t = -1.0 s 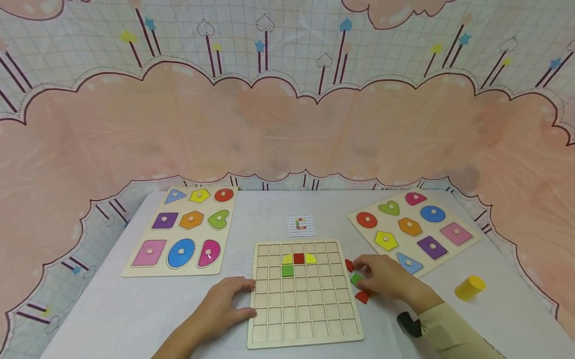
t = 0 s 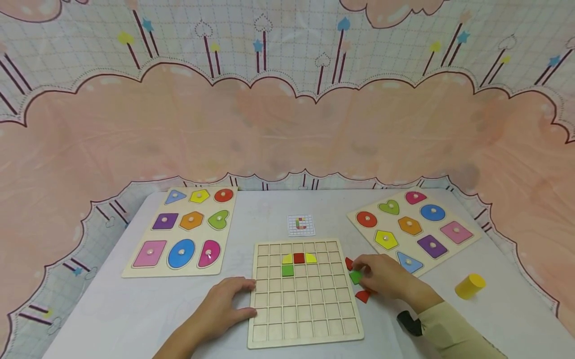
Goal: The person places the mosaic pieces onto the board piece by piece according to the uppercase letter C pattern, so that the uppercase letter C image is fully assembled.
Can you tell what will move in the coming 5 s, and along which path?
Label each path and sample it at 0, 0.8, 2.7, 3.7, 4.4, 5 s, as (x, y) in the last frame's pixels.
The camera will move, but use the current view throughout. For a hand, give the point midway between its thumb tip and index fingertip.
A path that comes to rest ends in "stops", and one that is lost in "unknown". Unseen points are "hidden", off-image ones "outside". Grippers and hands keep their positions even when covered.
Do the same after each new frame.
green square mosaic tile: (356, 277) (354, 273) (294, 278) (288, 282) stops
right hand: (350, 276) (349, 274) (289, 276) (283, 281) (284, 281) (285, 276)

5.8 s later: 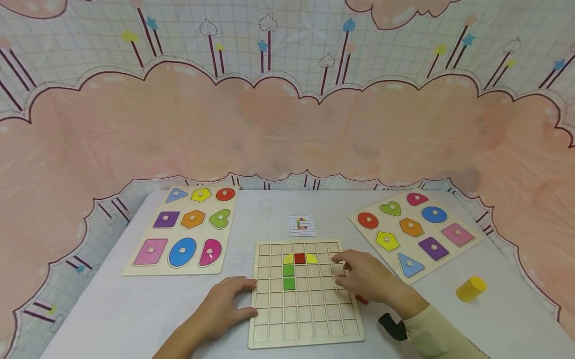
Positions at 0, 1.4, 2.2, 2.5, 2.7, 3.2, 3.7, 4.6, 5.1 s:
red quarter-circle mosaic tile: (362, 299) (364, 297) (362, 293) (361, 293) (361, 293) (362, 291) (361, 291) (359, 288) (349, 284)
right hand: (327, 271) (356, 296) (352, 294) (351, 294) (351, 294) (353, 291) (352, 289) (351, 288) (341, 285)

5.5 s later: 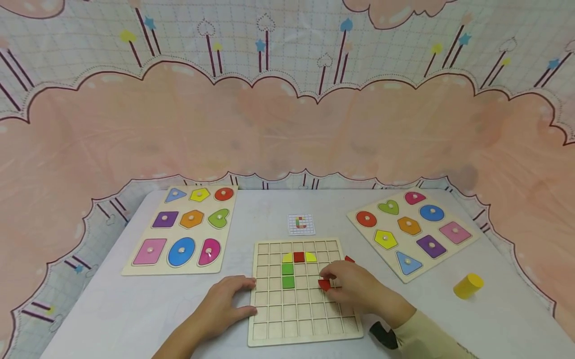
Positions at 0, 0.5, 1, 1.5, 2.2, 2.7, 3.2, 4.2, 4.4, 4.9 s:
red quarter-circle mosaic tile: (324, 284) (304, 285) (293, 289) (291, 293) stops
right hand: (317, 285) (297, 285) (286, 288) (284, 293) (283, 292) (282, 294) (281, 293) (282, 289) (289, 283) (321, 273)

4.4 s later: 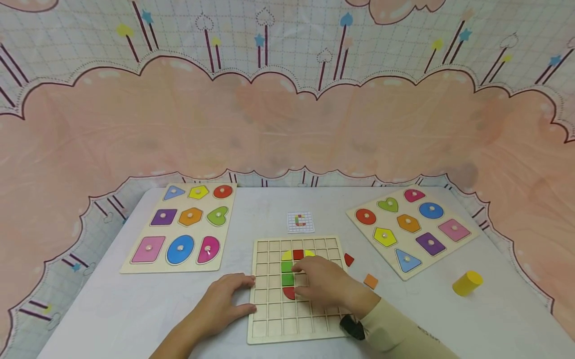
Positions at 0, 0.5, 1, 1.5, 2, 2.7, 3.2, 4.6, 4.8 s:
orange square mosaic tile: (371, 281) (371, 281) (371, 281) (371, 281) (371, 282) (365, 281) (358, 277) (320, 285) (315, 286)
right hand: (289, 281) (320, 270) (341, 264) (355, 275) (362, 279) (358, 281) (352, 276) (313, 285) (309, 285)

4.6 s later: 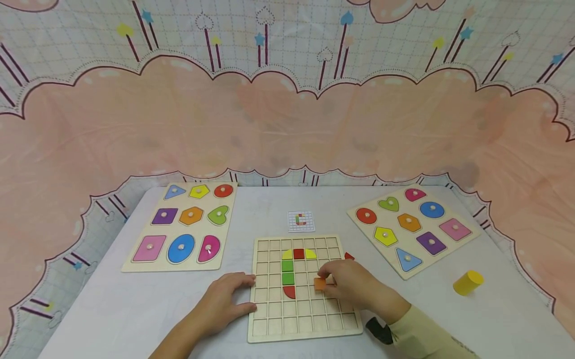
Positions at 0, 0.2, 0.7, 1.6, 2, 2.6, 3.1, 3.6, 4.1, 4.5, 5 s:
orange square mosaic tile: (320, 284) (315, 285) (308, 288) (305, 291) stops
right hand: (314, 284) (309, 284) (302, 286) (298, 289) (296, 290) (301, 283) (331, 262) (340, 259) (340, 260) (343, 260) (345, 259)

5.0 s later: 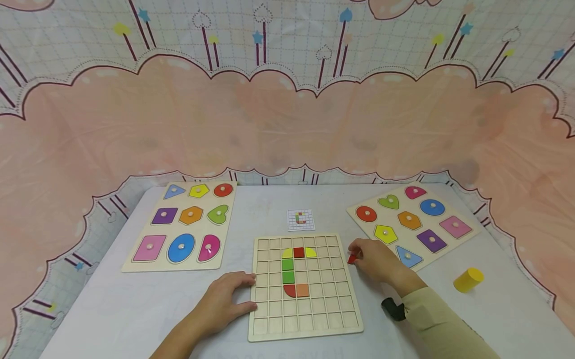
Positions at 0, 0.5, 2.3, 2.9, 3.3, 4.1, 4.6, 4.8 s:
red quarter-circle mosaic tile: (352, 259) (350, 259) (331, 271) (321, 280) (317, 285) stops
right hand: (345, 257) (340, 259) (320, 272) (309, 282) (304, 287) stops

